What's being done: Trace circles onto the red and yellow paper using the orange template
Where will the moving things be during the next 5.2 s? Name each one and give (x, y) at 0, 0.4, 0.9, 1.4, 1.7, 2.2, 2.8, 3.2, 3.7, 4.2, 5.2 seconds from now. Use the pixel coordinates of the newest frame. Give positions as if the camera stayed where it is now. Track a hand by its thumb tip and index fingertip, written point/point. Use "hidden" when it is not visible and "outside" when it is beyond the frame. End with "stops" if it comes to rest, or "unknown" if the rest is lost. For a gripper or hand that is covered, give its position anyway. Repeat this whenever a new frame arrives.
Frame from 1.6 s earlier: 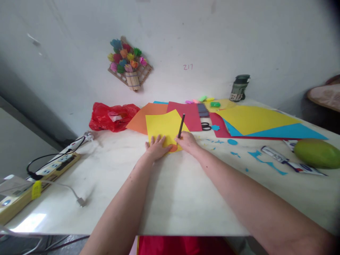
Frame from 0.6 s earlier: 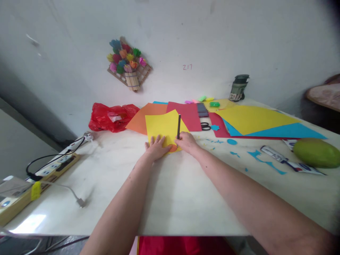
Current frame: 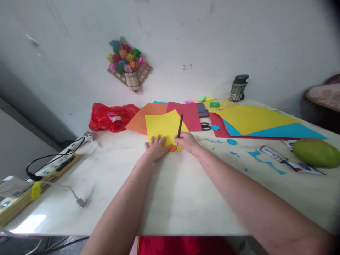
black pencil: (180, 127) (177, 131) (176, 131) (177, 131) (177, 131) (179, 130) (180, 128) (177, 130) (176, 133) stops
right hand: (175, 140)/(174, 139) (173, 144)/(172, 142) (172, 144)/(172, 142) (172, 144)/(172, 143) (173, 144)/(173, 142) (174, 143)/(173, 141) (175, 141)/(175, 140) (171, 144)/(172, 145) (169, 148)/(171, 147) stops

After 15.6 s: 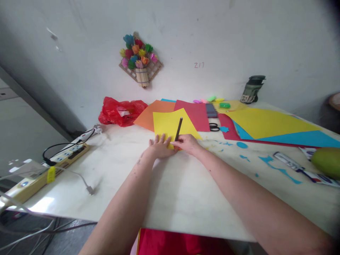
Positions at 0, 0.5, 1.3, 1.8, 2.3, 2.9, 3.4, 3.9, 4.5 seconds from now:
black pencil: (178, 130) (178, 130) (179, 130) (180, 129) (180, 129) (181, 129) (182, 129) (184, 128) (186, 127)
right hand: (172, 143)/(174, 145) (171, 143)/(174, 144) (172, 141)/(175, 143) (173, 139)/(175, 141) (173, 139)/(175, 141) (173, 139)/(177, 140) (174, 138)/(178, 140) (175, 137)/(179, 139) (177, 136)/(181, 139)

